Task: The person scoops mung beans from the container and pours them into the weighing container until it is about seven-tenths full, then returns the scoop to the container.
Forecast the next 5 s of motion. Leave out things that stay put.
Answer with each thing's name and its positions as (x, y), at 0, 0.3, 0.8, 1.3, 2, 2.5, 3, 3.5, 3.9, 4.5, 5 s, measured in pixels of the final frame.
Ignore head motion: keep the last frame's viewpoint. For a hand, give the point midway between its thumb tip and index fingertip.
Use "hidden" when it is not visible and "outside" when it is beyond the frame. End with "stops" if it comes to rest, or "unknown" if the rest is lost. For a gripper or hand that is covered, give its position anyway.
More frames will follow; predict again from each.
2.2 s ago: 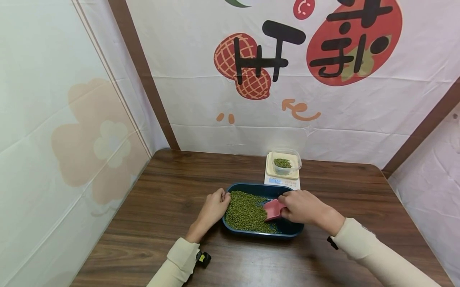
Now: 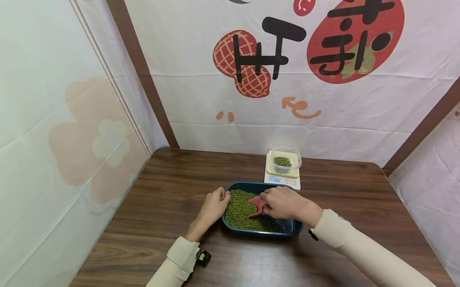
pink plastic scoop: (257, 206) (255, 206) (252, 206) (248, 206) (245, 208) (245, 208) (246, 207) (247, 205) (248, 203) (251, 200) (255, 195)
right hand: (257, 206) (256, 206) (250, 207) (245, 208) (243, 211) (243, 210) (246, 210) (250, 207) (253, 204) (257, 201) (260, 197)

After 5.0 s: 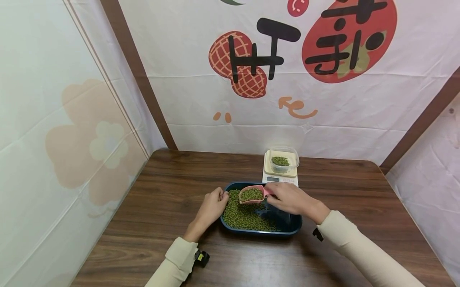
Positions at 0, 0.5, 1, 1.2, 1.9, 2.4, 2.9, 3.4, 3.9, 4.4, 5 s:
pink plastic scoop: (253, 195) (257, 189) (262, 182) (264, 179) (271, 172) (276, 167) (281, 163) (285, 160) (291, 159) (294, 158) (295, 158)
right hand: (258, 196) (262, 192) (268, 186) (270, 183) (275, 176) (281, 172) (285, 168) (289, 166) (294, 164) stops

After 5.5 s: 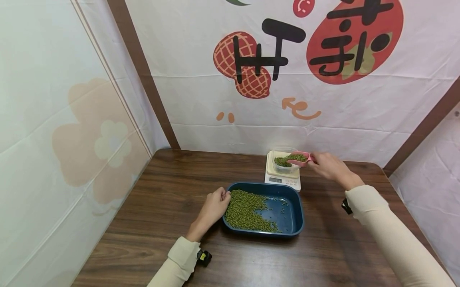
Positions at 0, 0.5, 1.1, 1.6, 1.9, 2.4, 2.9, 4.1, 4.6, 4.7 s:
pink plastic scoop: (299, 159) (300, 159) (300, 159) (301, 158) (301, 157) (301, 157) (300, 157) (296, 161) (290, 167) (289, 170)
right hand: (301, 163) (300, 163) (300, 162) (301, 162) (301, 162) (300, 161) (299, 161) (298, 164) (293, 171) (293, 173)

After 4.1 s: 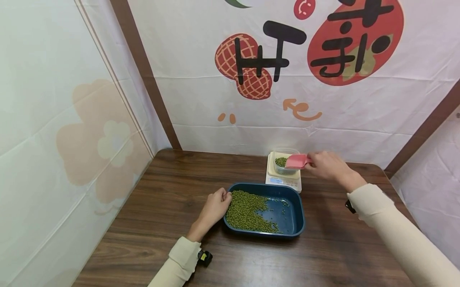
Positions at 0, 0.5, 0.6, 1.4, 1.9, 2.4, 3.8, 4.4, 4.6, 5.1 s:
pink plastic scoop: (297, 162) (291, 168) (290, 171) (284, 188) (285, 198) (286, 211) (276, 217) (272, 217) (270, 217) (266, 216)
right hand: (299, 165) (294, 172) (293, 174) (289, 190) (289, 199) (289, 210) (278, 217) (272, 216) (272, 216) (267, 216)

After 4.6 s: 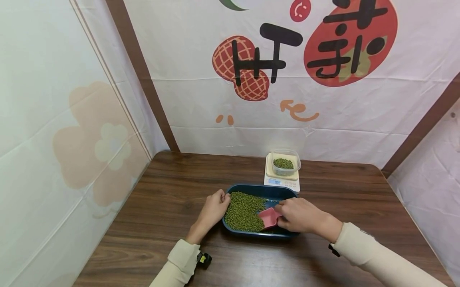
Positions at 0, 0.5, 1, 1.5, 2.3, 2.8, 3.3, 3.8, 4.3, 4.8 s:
pink plastic scoop: (269, 218) (265, 217) (260, 217) (256, 218) (249, 218) (248, 219) (250, 217) (253, 214) (255, 211) (257, 206)
right hand: (271, 217) (266, 216) (262, 218) (257, 219) (249, 220) (249, 220) (253, 218) (256, 215) (259, 213) (262, 207)

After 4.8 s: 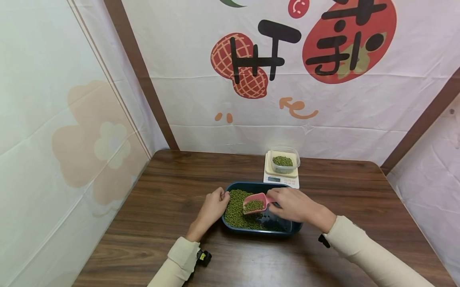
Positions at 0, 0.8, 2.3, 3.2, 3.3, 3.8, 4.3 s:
pink plastic scoop: (256, 203) (259, 193) (273, 174) (282, 162) (284, 160) (292, 156) (296, 155)
right hand: (261, 204) (265, 194) (276, 177) (286, 168) (288, 166) (295, 161) (298, 160)

